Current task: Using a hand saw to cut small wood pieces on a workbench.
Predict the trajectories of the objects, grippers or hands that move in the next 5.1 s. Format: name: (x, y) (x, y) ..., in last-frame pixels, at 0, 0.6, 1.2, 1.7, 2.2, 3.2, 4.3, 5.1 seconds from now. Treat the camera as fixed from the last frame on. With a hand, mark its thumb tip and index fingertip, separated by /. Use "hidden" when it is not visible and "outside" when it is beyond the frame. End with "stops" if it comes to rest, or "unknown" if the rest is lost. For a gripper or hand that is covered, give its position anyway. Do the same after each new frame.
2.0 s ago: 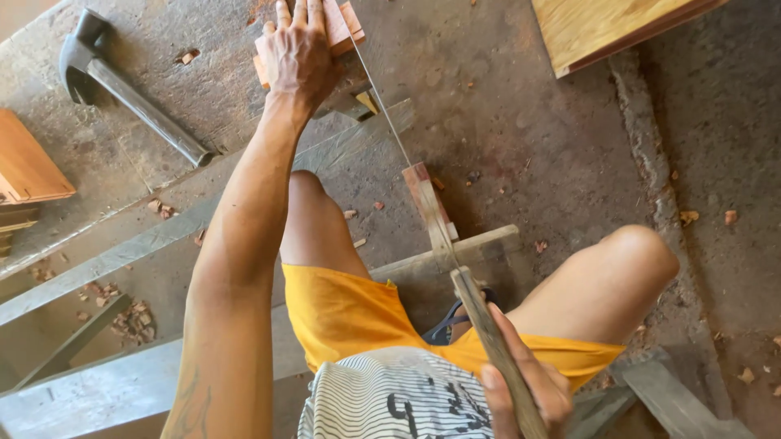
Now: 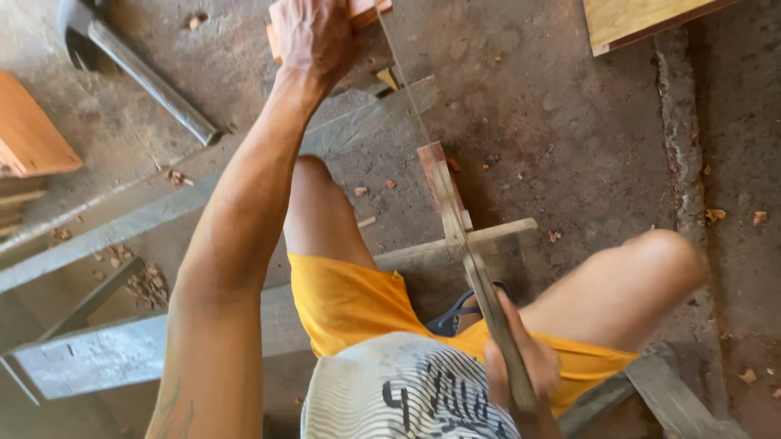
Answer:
hand saw with wooden handle: (445, 195) (415, 118) (450, 234) (372, 5) (431, 215) (407, 143) (391, 57) (515, 158)
left hand: (345, 28)/(339, 3) (341, 31)/outside (338, 41)/outside (362, 46)/outside (349, 49)/outside (346, 39)/outside (342, 13)/outside (368, 42)/outside
right hand: (489, 333)/(505, 292) (447, 248)/(465, 209) (512, 402)/(526, 357) (401, 143)/(419, 97) (465, 347)/(480, 315) (470, 276)/(477, 257) (432, 191)/(445, 150) (526, 309)/(556, 260)

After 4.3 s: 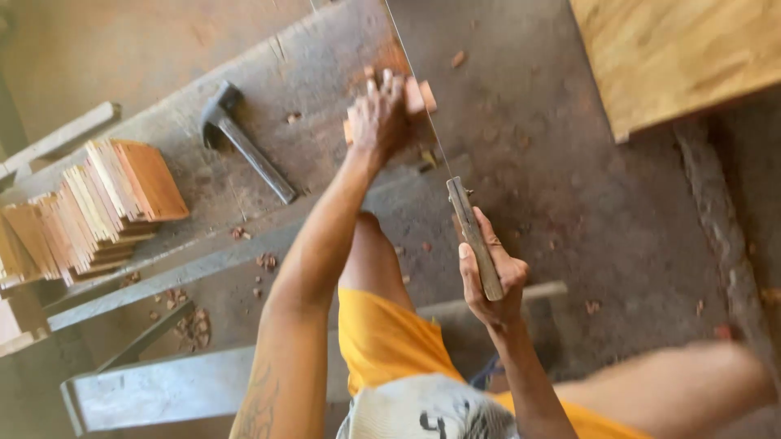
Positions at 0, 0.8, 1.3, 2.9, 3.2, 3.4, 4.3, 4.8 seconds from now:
hand saw with wooden handle: (442, 152) (546, 233) (528, 295) hidden (570, 281) (590, 265) (611, 246) (620, 241)
small reddish notched wood piece: (390, 110) (400, 118) (413, 110) (416, 114) (409, 106) (429, 169) (419, 239) (419, 237)
left hand: (400, 115)/(399, 89) (420, 136)/(394, 77) (428, 133)/(405, 78) (433, 128)/(409, 75) (434, 125)/(412, 74) (412, 166)/(429, 117) (484, 253)/(372, 203) (485, 252)/(363, 198)
right hand: (473, 258)/(484, 223) (564, 373)/(591, 327) outside/(595, 403) unknown

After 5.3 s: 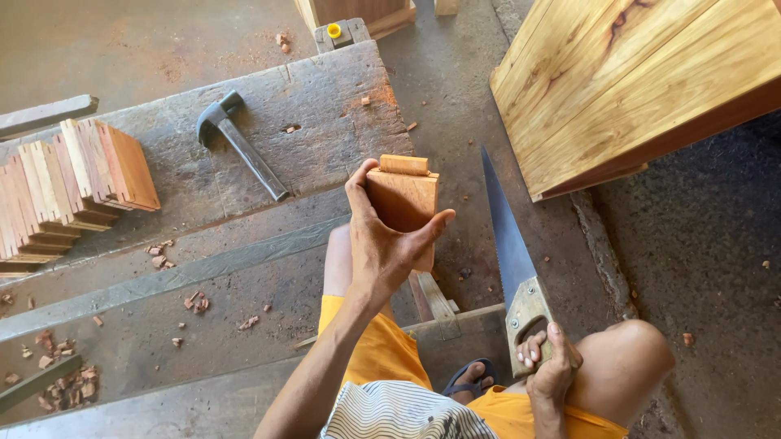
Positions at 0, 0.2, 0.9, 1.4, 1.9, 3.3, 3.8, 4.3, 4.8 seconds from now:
hand saw with wooden handle: (514, 256) (516, 257) (515, 255) (516, 254) (525, 249) (542, 286) (538, 280) (534, 273) (513, 275)
small reddish notched wood piece: (404, 205) (403, 203) (400, 196) (393, 198) (367, 215) (210, 307) outside outside hidden
small reddish notched wood piece: (131, 167) (131, 167) (131, 167) (131, 167) (131, 167) (131, 167) (131, 167) (131, 167) (297, 170)
left hand: (449, 217)/(368, 162) (445, 217)/(375, 151) (420, 209)/(394, 150) (411, 208)/(387, 148) (382, 199)/(371, 163) (253, 315)/(201, 314) outside (167, 207)/(141, 224) (285, 197)/(269, 190)
right hand: (558, 324)/(542, 352) (559, 323)/(542, 349) (558, 320)/(542, 342) (559, 316)/(542, 339) (571, 309)/(557, 330) (606, 324)/(600, 352) unknown

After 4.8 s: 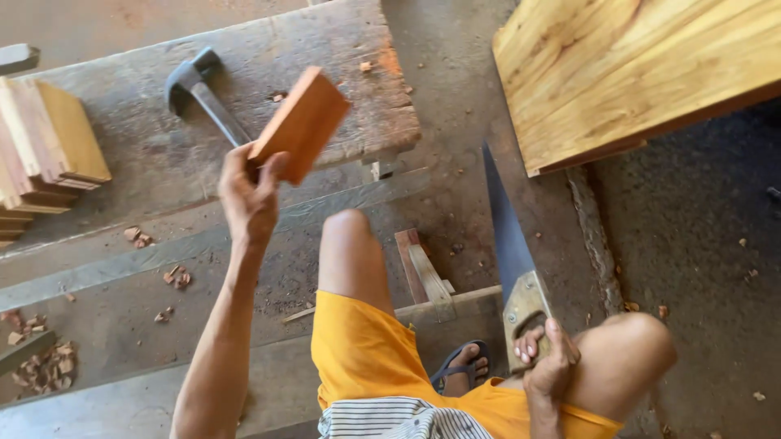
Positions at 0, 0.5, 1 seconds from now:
small reddish notched wood piece: (300, 124) (390, 111) (402, 99)
left hand: (280, 154)/(261, 145) (372, 132)/(346, 94) (392, 131)/(376, 88)

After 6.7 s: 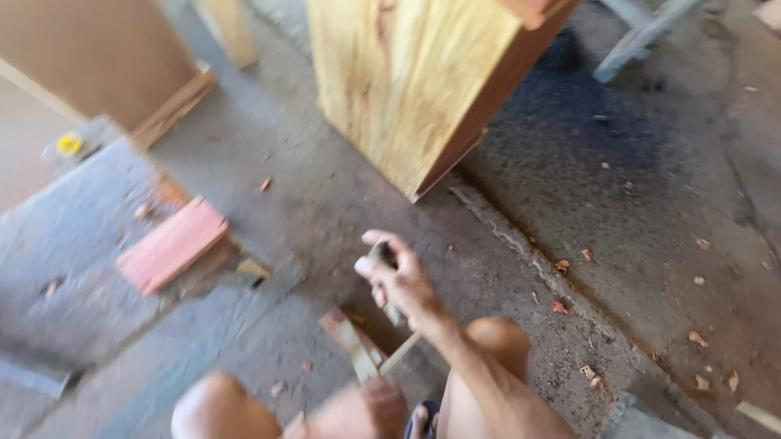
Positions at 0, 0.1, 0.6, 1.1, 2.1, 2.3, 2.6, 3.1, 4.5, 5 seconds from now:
hand saw with wooden handle: (388, 280) (394, 272) (352, 221) (268, 259) (241, 254) (240, 256) (243, 256) (273, 280) (292, 299) (233, 244)
left hand: (368, 410)/(369, 396) (330, 355)/(330, 350) (167, 211)/(159, 208) (183, 204)/(179, 200) (194, 211)/(193, 211) (192, 209)/(190, 210) (192, 208)/(189, 209) (193, 211)/(192, 212) (188, 213)/(184, 212) (179, 220)/(174, 214)
right hand: (365, 262)/(366, 236) (376, 254)/(379, 230) (386, 277)/(398, 215) (348, 347)/(343, 294) (305, 316)/(301, 280) (304, 316)/(300, 281) (307, 317)/(302, 282) (350, 352)/(342, 315) (368, 368)/(360, 333) (295, 302)/(290, 267)

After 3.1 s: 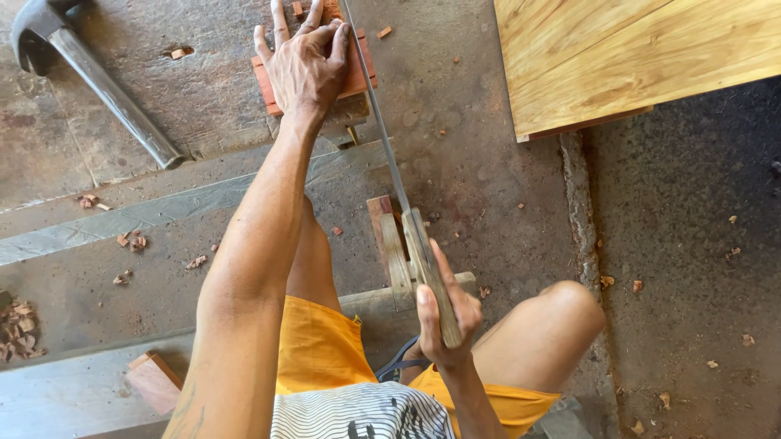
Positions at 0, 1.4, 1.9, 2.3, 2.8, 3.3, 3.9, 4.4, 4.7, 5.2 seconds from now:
hand saw with wooden handle: (394, 171) (399, 200) (384, 111) (390, 176) (388, 187) (371, 112) (376, 94) (399, 220) (368, 67) (390, 175)
small reddish notched wood piece: (315, 72) (310, 67) (305, 66) (308, 63) (309, 70) (308, 65) (312, 60) (313, 65) (312, 60) (311, 53)
left hand: (345, 29)/(341, 28) (340, 29)/(333, 24) (327, 32)/(324, 19) (316, 19)/(303, 23) (311, 18)/(300, 11) (308, 20)/(298, 18) (316, 18)/(303, 11) stops
right hand: (429, 291)/(439, 249) (436, 314)/(446, 276) (412, 216)/(425, 174) (421, 297)/(432, 256) (415, 294)/(427, 256) (391, 224)/(403, 186) (396, 210)/(410, 172) (432, 340)/(441, 305) (391, 190)/(401, 154) (414, 296)/(424, 263)

